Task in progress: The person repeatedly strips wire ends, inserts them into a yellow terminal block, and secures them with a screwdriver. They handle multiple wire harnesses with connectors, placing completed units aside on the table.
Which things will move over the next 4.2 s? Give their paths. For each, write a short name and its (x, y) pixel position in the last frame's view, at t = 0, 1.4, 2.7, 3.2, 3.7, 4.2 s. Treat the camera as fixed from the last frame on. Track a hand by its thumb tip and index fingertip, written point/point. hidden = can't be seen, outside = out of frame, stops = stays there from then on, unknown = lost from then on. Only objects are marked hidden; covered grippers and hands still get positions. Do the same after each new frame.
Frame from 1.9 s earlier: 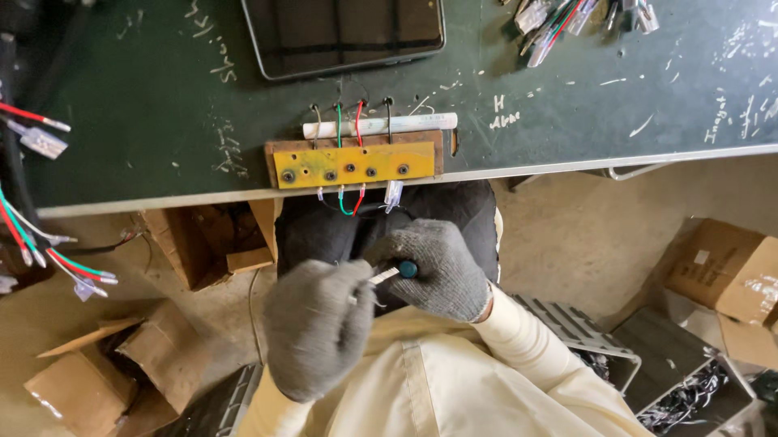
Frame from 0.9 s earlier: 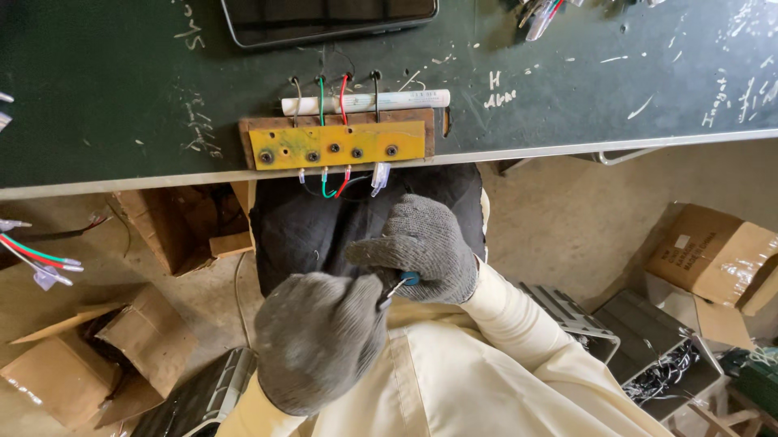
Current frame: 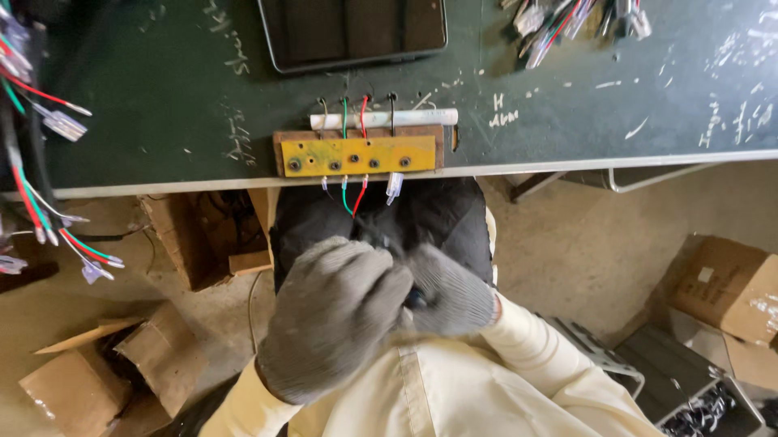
ignition switch wire harness: hidden hidden (368, 282) (405, 246) (399, 258) (412, 245)
small keys on a ring: hidden hidden (490, 237) (465, 231) (463, 235) (466, 247)
left hand: (397, 310)/(393, 278) outside (296, 238)/(288, 225) (360, 245)/(352, 240) (347, 234)/(345, 220) (373, 252)/(374, 235)
right hand: (389, 320)/(395, 304) (503, 127)/(516, 107) (457, 283)/(432, 295) (386, 258)/(376, 231) (395, 260)/(399, 248) (392, 247)/(393, 233)

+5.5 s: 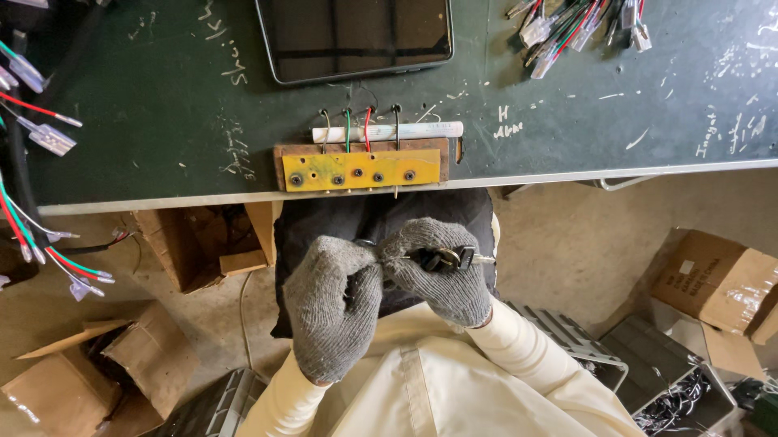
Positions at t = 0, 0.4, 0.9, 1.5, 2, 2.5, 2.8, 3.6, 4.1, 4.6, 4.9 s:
ignition switch wire harness: (413, 261) (415, 260) (412, 260) (411, 259) (400, 252) (402, 257) (396, 252) (393, 239) (394, 235) (391, 234) (388, 235)
small keys on a ring: (467, 257) (471, 258) (465, 256) (463, 253) (450, 220) (453, 216) stops
left hand: (371, 262)/(368, 257) (367, 258)/(364, 255) (368, 256)/(364, 254) (366, 256)/(363, 253) (358, 249)/(361, 238) (376, 260)/(372, 246) (363, 252)/(363, 248) (361, 224)/(354, 228) (373, 211)/(361, 218) (352, 221)/(352, 224) (336, 210)/(334, 215)
right hand: (388, 268)/(389, 252) (396, 262)/(402, 249) (385, 266)/(386, 250) (384, 262)/(387, 252) (403, 253)/(394, 227) (405, 236)/(397, 233) (404, 230)/(387, 217) (397, 212)/(395, 208) (398, 208)/(395, 204) stops

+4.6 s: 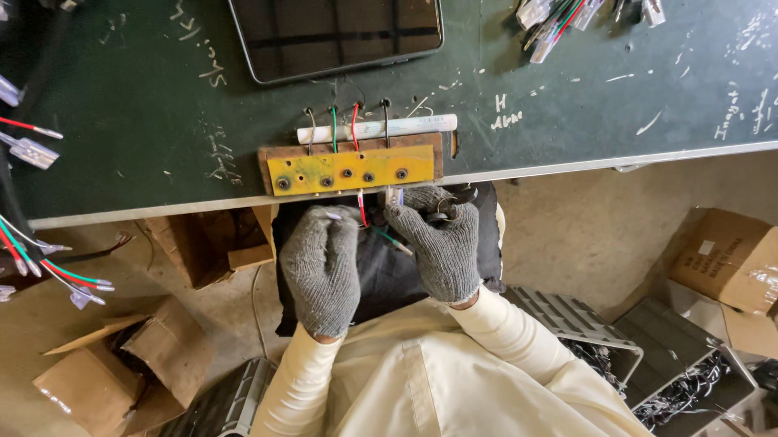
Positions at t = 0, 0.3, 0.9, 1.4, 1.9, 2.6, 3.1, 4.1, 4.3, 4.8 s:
small keys on a ring: (452, 204) (451, 205) (452, 204) (452, 202) (451, 201) (420, 286) (384, 264) (392, 264) (393, 266) (360, 286)
left hand: (348, 220)/(348, 222) (330, 208)/(329, 214) (327, 202)/(318, 219) (382, 248)/(373, 241) (346, 211)/(334, 220) (428, 298)/(391, 282) (411, 291)/(371, 298) (409, 282)/(377, 261) (406, 280)/(380, 253) (348, 286)/(347, 279)
right hand: (394, 208)/(392, 199) (393, 208)/(390, 196) (392, 210)/(389, 200) (389, 207)/(386, 201) (391, 207)/(387, 199) (378, 291)/(373, 225) (386, 293)/(391, 295) (385, 296)/(397, 290) (379, 290)/(386, 281) (378, 290)/(369, 273)

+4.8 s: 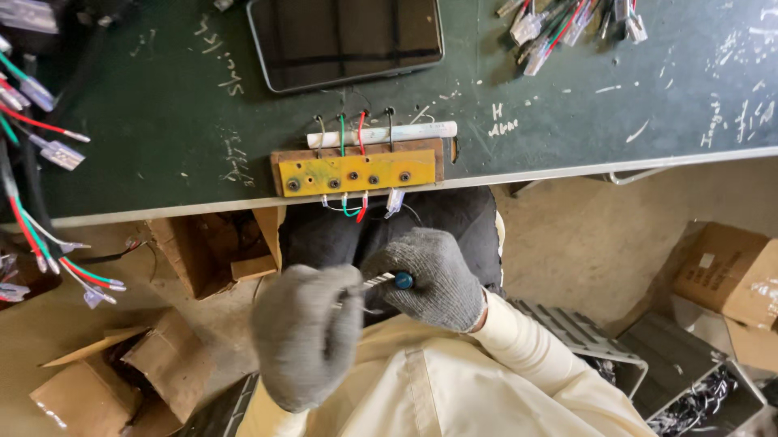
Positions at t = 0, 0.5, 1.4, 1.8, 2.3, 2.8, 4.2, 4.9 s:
ignition switch wire harness: (401, 240) (403, 231) (598, 202) (588, 33) stops
ignition switch wire harness: hidden hidden hidden hidden hidden hidden (370, 298) (411, 258)
left hand: (353, 287)/(352, 280) (383, 293)/(382, 281) (518, 225)/(524, 189) (557, 188)/(588, 128) outside unknown
right hand: (381, 292)/(373, 275) (383, 297)/(389, 283) (609, 341)/(668, 251) (582, 206)/(639, 136) (513, 138)/(534, 117) (520, 133)/(537, 114) (433, 326)/(416, 309) (409, 248)/(404, 244)

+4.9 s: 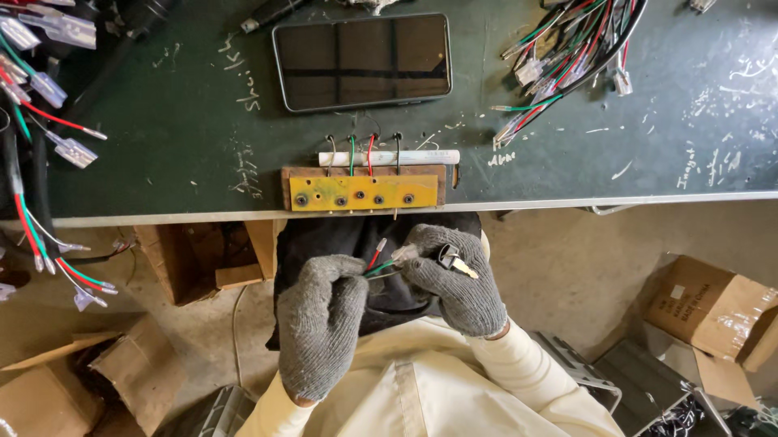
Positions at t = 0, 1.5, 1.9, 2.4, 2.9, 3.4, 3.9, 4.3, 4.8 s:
ignition switch wire harness: (407, 277) (399, 299) (386, 305) (385, 316) (390, 312) (397, 301) (396, 294) stops
left hand: (360, 278)/(352, 267) (381, 296)/(373, 293) (346, 269)/(349, 276) (346, 277)/(313, 230) (356, 273)/(359, 251) (369, 276)/(370, 265) (373, 274)/(369, 267) stops
right hand: (405, 266)/(400, 262) (409, 286)/(396, 275) (412, 288)/(399, 283) (411, 298)/(405, 293) (399, 271)/(395, 262) (386, 280)/(386, 258) (392, 272)/(394, 259) (387, 279)/(392, 265) (388, 280)/(391, 268)

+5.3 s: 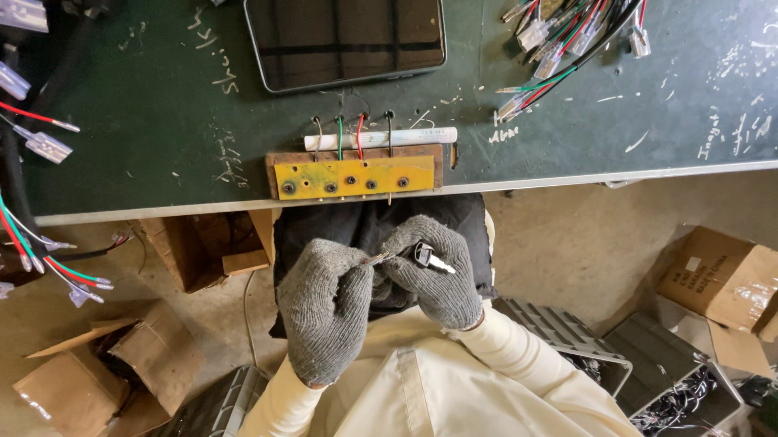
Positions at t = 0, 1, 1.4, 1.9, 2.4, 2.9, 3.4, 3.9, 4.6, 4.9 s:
ignition switch wire harness: (395, 279) (393, 296) (391, 274) (385, 267) stops
left hand: (364, 262)/(359, 260) (342, 249)/(340, 244) (351, 243)/(351, 245) (327, 230)/(324, 231) (324, 222)/(315, 228) (320, 218)/(313, 229) (321, 220)/(312, 232) (323, 216)/(314, 226) (319, 210)/(309, 212) (342, 226)/(333, 225)
right hand: (383, 264)/(387, 253) (399, 237)/(386, 229) (394, 215)/(384, 227) (391, 209)/(389, 214) (391, 209)/(388, 213) (390, 211)/(387, 213) stops

